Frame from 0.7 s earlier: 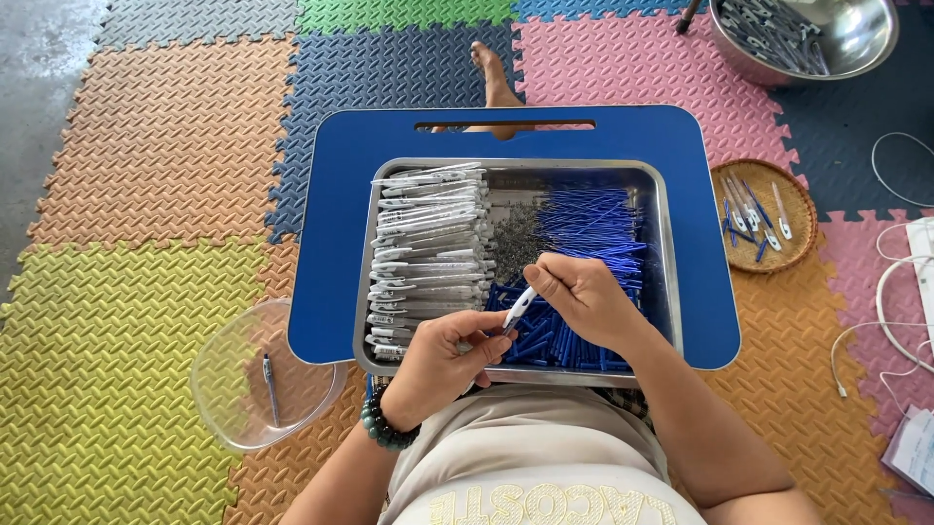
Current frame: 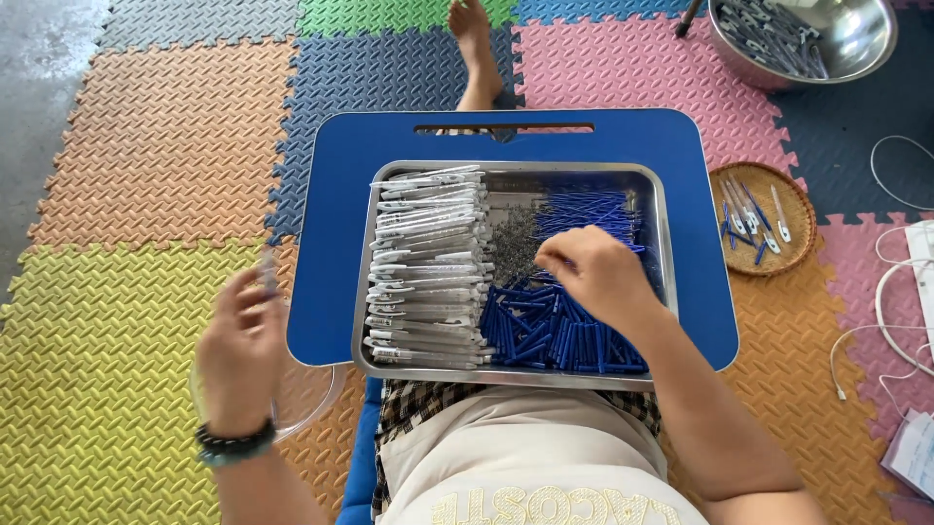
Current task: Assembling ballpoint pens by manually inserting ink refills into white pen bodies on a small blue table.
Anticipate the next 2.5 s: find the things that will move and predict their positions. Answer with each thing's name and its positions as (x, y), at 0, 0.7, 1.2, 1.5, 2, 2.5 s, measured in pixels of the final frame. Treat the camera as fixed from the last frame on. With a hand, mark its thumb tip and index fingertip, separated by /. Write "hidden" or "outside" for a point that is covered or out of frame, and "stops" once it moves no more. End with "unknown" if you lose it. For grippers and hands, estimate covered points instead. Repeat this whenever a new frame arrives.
assembled white and blue pen: (269, 277) (277, 325) (284, 360) (288, 381) stops
white pen body: hidden hidden hidden (459, 303) (506, 324) (502, 318)
small metal spring: hidden (532, 259) (538, 252) (537, 248) (562, 264) (573, 259)
left hand: (280, 306)/(259, 272) (378, 275)/(382, 263) (378, 273)/(382, 265) (438, 271)/(429, 244) (509, 348)/(507, 322) (501, 346)/(500, 323)
right hand: (544, 265)/(543, 257) (536, 264)/(539, 259) (546, 252)/(545, 246) (545, 255)/(544, 246) (571, 268)/(569, 260) (577, 267)/(581, 257)

